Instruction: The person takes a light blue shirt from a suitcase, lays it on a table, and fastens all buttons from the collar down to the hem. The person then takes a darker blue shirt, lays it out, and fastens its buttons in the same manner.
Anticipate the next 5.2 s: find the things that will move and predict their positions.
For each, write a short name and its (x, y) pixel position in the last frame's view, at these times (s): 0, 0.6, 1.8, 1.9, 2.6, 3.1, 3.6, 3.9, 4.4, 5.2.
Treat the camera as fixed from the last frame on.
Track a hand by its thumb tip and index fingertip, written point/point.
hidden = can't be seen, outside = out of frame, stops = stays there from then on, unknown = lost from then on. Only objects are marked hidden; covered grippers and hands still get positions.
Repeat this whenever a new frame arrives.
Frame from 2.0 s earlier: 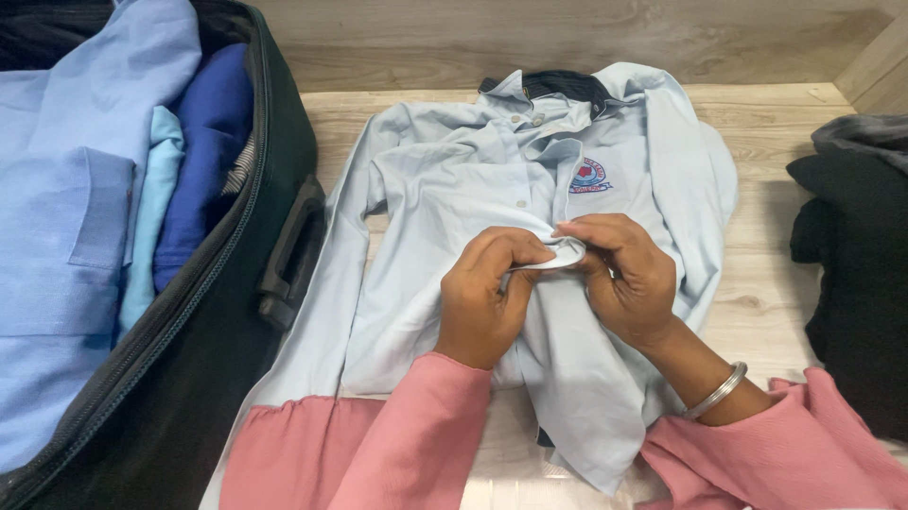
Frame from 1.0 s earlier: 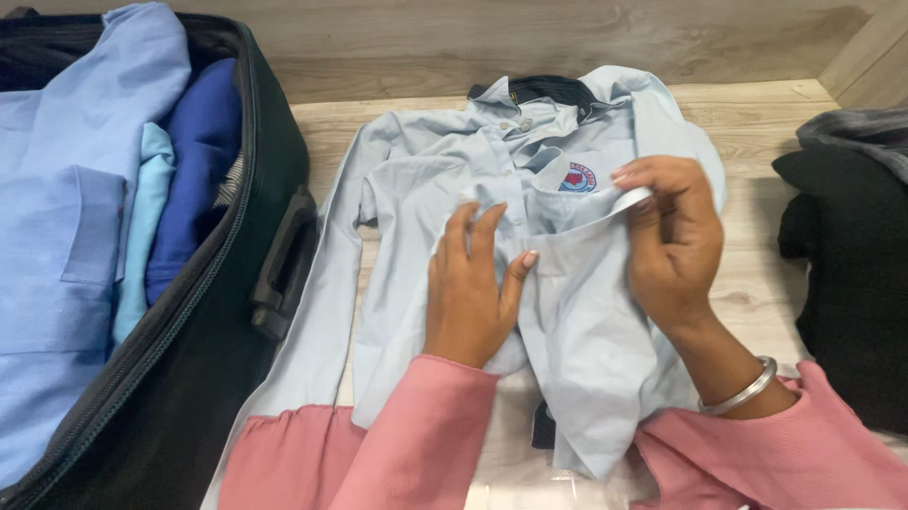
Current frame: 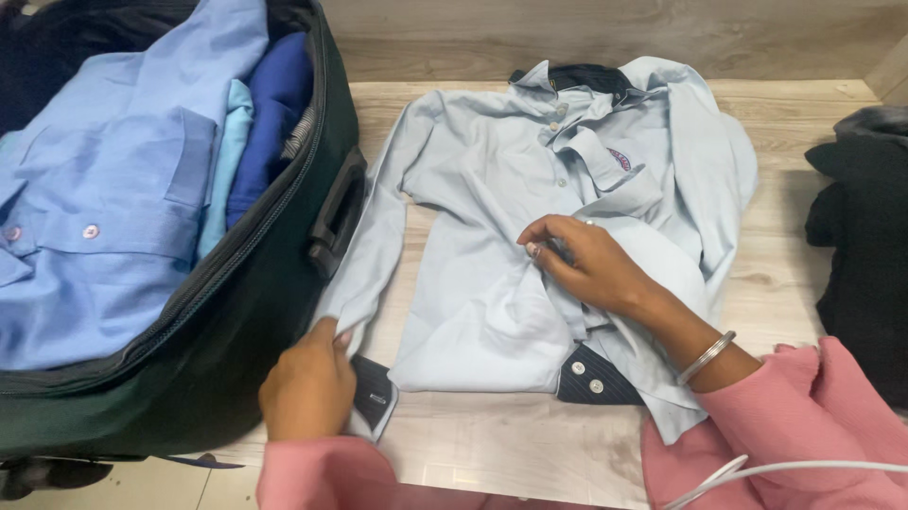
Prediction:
pale blue shirt with dark collar: (553, 241) (576, 226) (610, 206) (610, 204) (618, 207) (602, 221) (580, 230) (576, 241) (686, 272) outside
left hand: (346, 334)/(335, 326) (417, 157)/(433, 136) (375, 193)/(353, 153) (385, 193)/(364, 145) (320, 196)/(309, 168) (455, 191)/(430, 175) (459, 169)/(453, 169) (421, 157)/(384, 149) (564, 191)/(570, 183) (849, 245)/(834, 182)
right hand: (533, 252)/(524, 240) (571, 237)/(530, 252) (889, 111)/(890, 110) (877, 115)/(898, 109) outside (824, 121)/(864, 92) (687, 192)/(713, 165) (694, 184)/(734, 166) (849, 160)/(855, 160) outside

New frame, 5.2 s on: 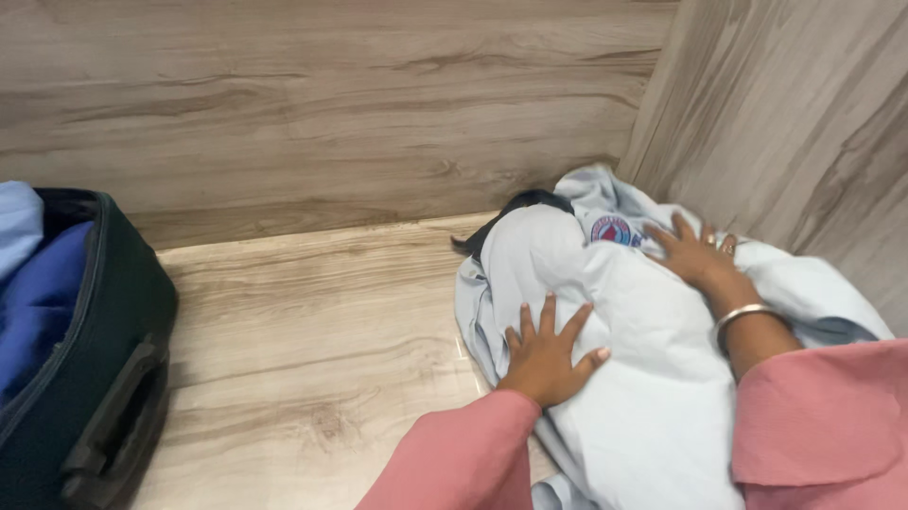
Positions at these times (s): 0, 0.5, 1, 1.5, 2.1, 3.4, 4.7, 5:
pale blue shirt with dark collar: (638, 333) (635, 334) (647, 333) (598, 360) (612, 354) stops
darker blue shirt with crest: outside outside outside outside outside outside outside (292, 458)
left hand: (606, 355)/(586, 306) (583, 384)/(560, 330) (638, 414)/(605, 350) (568, 448)/(561, 387) outside (375, 424)/(391, 382) (241, 472)/(253, 406) outside/(293, 508)
right hand: (633, 257)/(641, 222) (654, 241)/(658, 237) (601, 295)/(610, 269) (593, 290)/(603, 266) (216, 489)/(218, 431) (480, 305)/(460, 298) (469, 425)/(461, 378) (527, 293)/(515, 266)

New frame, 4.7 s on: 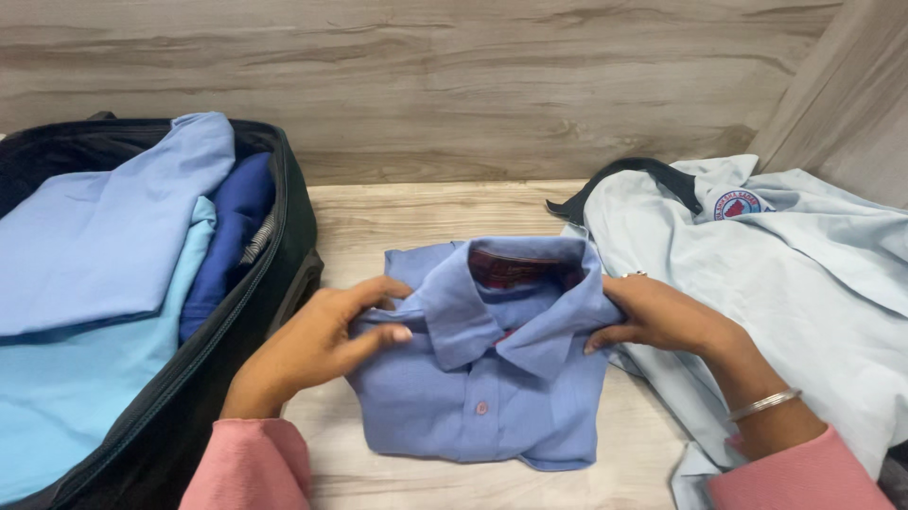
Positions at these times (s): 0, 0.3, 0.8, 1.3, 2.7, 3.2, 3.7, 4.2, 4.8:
darker blue shirt with crest: (482, 368) (514, 304) (530, 237) (598, 247) (461, 255) (459, 241) (498, 313) (510, 321) (494, 325)
left hand: (410, 346)/(413, 297) (414, 427)/(439, 386) (338, 194)/(359, 190) (143, 169)/(123, 171) (380, 276)/(378, 278) (384, 334)/(390, 311) (346, 362)/(379, 346) (458, 318)/(450, 286) (588, 412)/(595, 342)
right hand: (588, 349)/(583, 307) (666, 231)/(659, 202) (732, 200)/(691, 227) (902, 207)/(877, 140) (536, 310)/(551, 214) (552, 261)/(556, 263) (749, 243)/(730, 241) (659, 260)/(669, 255) (661, 263)/(649, 261)

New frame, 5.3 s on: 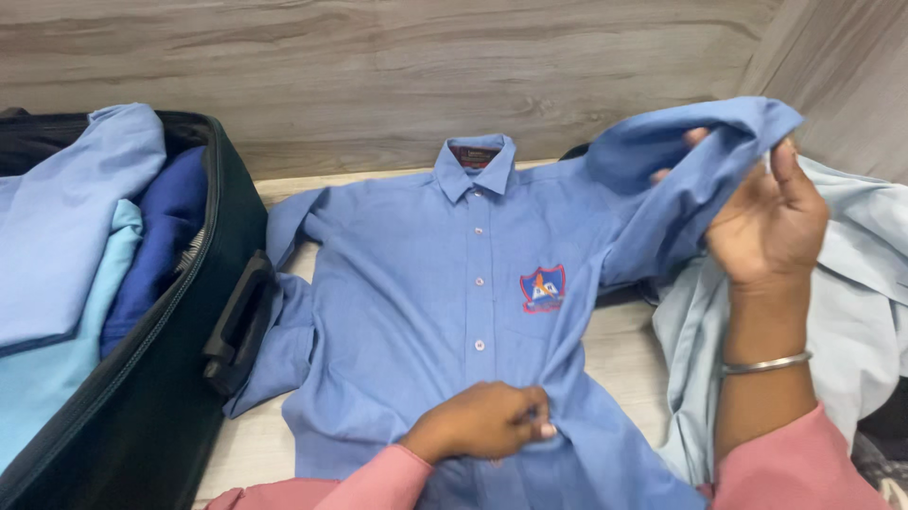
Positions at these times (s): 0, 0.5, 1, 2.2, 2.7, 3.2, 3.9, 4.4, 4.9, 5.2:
darker blue shirt with crest: (468, 319) (469, 329) (463, 341) (464, 309) (460, 313) (457, 332) (450, 337) stops
left hand: (549, 431)/(536, 423) (444, 322)/(428, 285) (431, 374)/(404, 320) (460, 215)/(445, 206) (452, 232)/(447, 230) (448, 271)/(446, 274) (433, 260)/(443, 263) (440, 260)/(450, 260) (443, 264)/(449, 263) (444, 267)/(448, 264)
right hand: (778, 153)/(751, 125) (722, 183)/(735, 133) (627, 190)/(628, 166) (492, 275)/(484, 271) (488, 274)/(478, 265) (474, 287)/(471, 267) (443, 271)/(450, 260) (446, 267)/(454, 254) (450, 271)/(458, 259) (457, 270)/(461, 262)

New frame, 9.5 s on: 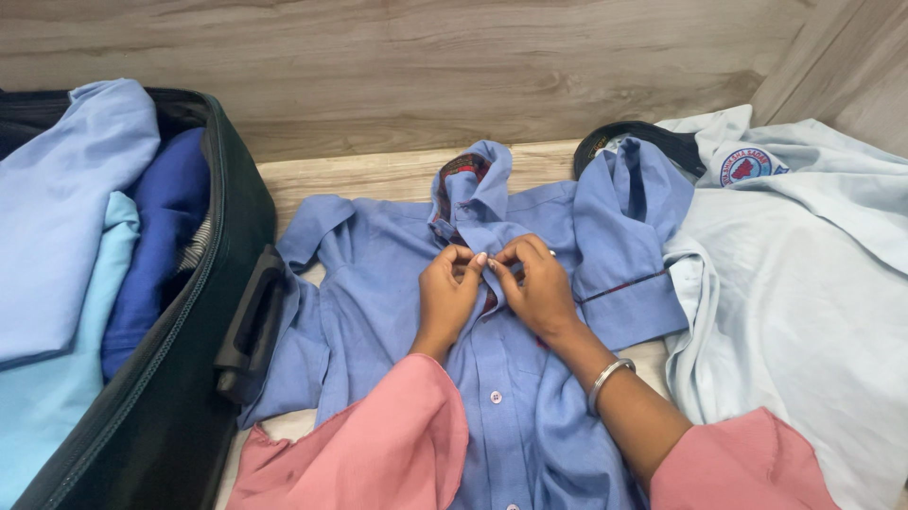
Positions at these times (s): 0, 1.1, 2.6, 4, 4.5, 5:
left hand: (484, 256)/(479, 263) (482, 261)/(476, 252) (455, 245)/(444, 245) (472, 271)/(469, 262) (468, 265)/(465, 261) (475, 267)/(474, 264)
right hand: (495, 263)/(504, 259) (492, 263)/(503, 260) (469, 300)/(469, 263) (480, 277)/(489, 268) (480, 273)/(489, 268) (489, 265)/(491, 263)

